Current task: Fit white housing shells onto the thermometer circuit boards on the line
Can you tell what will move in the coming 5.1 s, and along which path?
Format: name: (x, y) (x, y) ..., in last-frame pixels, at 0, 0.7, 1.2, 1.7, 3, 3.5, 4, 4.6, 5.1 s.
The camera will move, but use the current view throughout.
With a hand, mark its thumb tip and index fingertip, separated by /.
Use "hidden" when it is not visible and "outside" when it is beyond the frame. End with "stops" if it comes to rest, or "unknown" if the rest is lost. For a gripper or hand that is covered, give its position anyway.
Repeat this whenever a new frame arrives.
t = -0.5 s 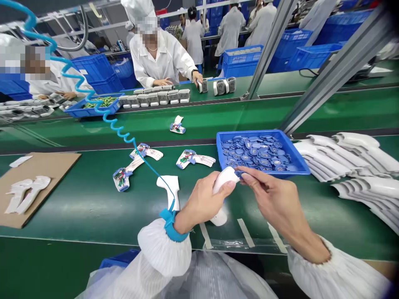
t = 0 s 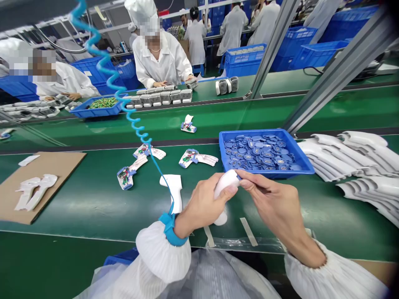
white and blue thermometer: (224, 189) (234, 196) (229, 207) (212, 206) (226, 118) stops
thermometer body with circuit board: (188, 125) (188, 125) (188, 125) (188, 125) (205, 136) (197, 173) (208, 182) (216, 203) (222, 208)
left hand: (236, 185)/(233, 185) (237, 200)/(232, 196) (216, 185)/(209, 204) (202, 173)/(199, 191) (188, 142)/(186, 141) (175, 180)/(175, 170) (173, 179)/(181, 178) (223, 207)/(216, 201) (208, 188)/(210, 202)

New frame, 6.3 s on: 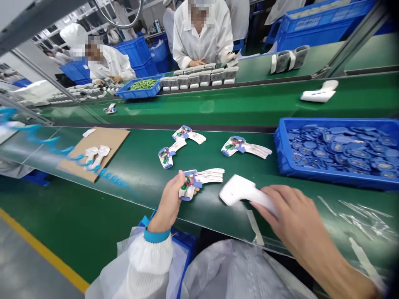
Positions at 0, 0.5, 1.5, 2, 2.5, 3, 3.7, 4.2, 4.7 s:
thermometer body with circuit board: (197, 180) (249, 191) (272, 207) (276, 179) (297, 202) (306, 192) (299, 202) (270, 189) (312, 94)
white housing shell: (246, 193) (255, 201) (279, 206) (274, 183) (314, 202) (320, 192) (305, 201) (271, 189) (312, 94)
thermometer body with circuit board: (244, 147) (244, 147) (244, 147) (244, 147) (244, 147) (244, 147) (244, 147) (244, 147) (233, 146)
small blue cap: hidden hidden hidden hidden (280, 165) (293, 192) (286, 218) (268, 201) hidden
left hand: (187, 170)/(196, 178) (246, 202)/(239, 194) (271, 212)/(256, 203) (241, 190)/(239, 185) (279, 172)/(273, 191) (273, 198)/(267, 191) (241, 176)/(235, 186) (227, 168)/(218, 177) (191, 97)/(188, 103)
right hand: (253, 200)/(257, 192) (246, 207)/(243, 195) (269, 163)/(267, 186) (286, 140)/(287, 142) (286, 169)/(278, 165) (282, 192)/(272, 186) (261, 194)/(257, 214) (244, 188)/(240, 188) (240, 154)/(244, 152)

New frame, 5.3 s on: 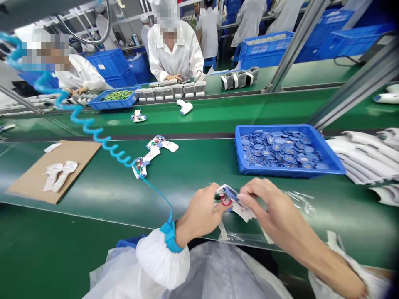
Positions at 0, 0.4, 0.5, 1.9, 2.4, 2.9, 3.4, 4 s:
thermometer body with circuit board: (233, 200) (235, 203) (238, 205) (233, 199) (232, 195) (233, 210) (231, 216) (234, 207)
white housing shell: hidden hidden hidden hidden (232, 201) (234, 209) (232, 215) (235, 204)
left hand: (229, 199)/(223, 199) (240, 208)/(228, 204) (234, 201)/(227, 204) (236, 187)/(236, 197) (244, 210)/(232, 201) (241, 212)/(241, 204) (238, 207)/(237, 200) (246, 214)/(236, 205)
right hand: (244, 192)/(246, 201) (235, 188)/(237, 197) (243, 186)/(245, 197) unknown

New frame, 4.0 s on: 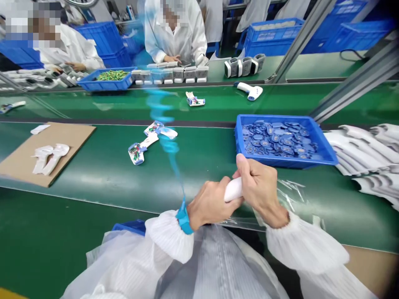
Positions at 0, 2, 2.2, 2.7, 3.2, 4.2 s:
thermometer body with circuit board: (233, 191) (233, 122) (240, 150) (276, 188) (293, 184) (290, 185)
white housing shell: (233, 189) (233, 121) (240, 149) (276, 189) (293, 185) (290, 182)
small blue cap: hidden hidden (259, 172) (248, 183) (265, 190) (261, 209)
left hand: (243, 199)/(233, 191) (203, 140)/(202, 133) (215, 175)/(205, 169) (245, 197)/(232, 191) (253, 194)/(244, 192) (210, 158)/(218, 179)

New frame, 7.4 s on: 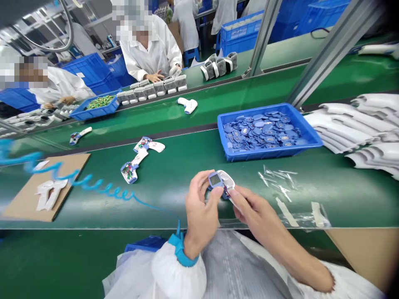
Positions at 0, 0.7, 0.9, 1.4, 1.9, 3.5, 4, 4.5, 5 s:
thermometer body with circuit board: (221, 184) (221, 186) (222, 183) (221, 185) (216, 184) (234, 179) (220, 176) (209, 182) (216, 190)
white housing shell: hidden hidden hidden hidden hidden hidden (231, 185) (217, 186) (225, 190)
left hand: (219, 187)/(210, 174) (216, 190)/(207, 173) (218, 190)/(210, 171) (216, 193)/(212, 175) (214, 189)/(208, 173) (227, 170)/(228, 177) (232, 180)/(228, 176) (235, 192)/(227, 179) (240, 198)/(233, 187)
right hand: (230, 190)/(226, 203) (227, 199)/(217, 187) (228, 201)/(220, 182) (224, 201)/(215, 191) (222, 201)/(216, 186) unknown

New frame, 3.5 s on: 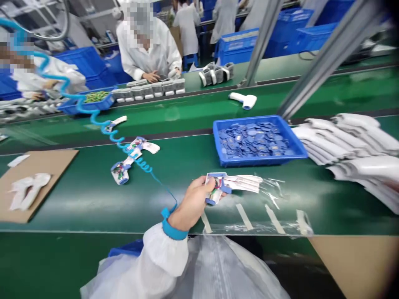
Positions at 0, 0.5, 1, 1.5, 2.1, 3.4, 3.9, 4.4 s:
thermometer body with circuit board: (228, 184) (216, 181) (208, 186) (217, 193) (212, 188) (197, 169) (200, 175) (205, 188)
white housing shell: hidden (224, 191) (210, 190) (218, 195) (212, 188) (197, 168) (199, 174) (206, 188)
small blue cap: hidden hidden hidden hidden hidden (226, 144) (213, 162) hidden
left hand: (221, 175)/(221, 182) (225, 186)/(221, 181) (227, 198)/(221, 185) (231, 204)/(225, 193) (220, 204)/(222, 195) (204, 168)/(201, 172) (206, 173)/(207, 168) (197, 174)/(194, 187)

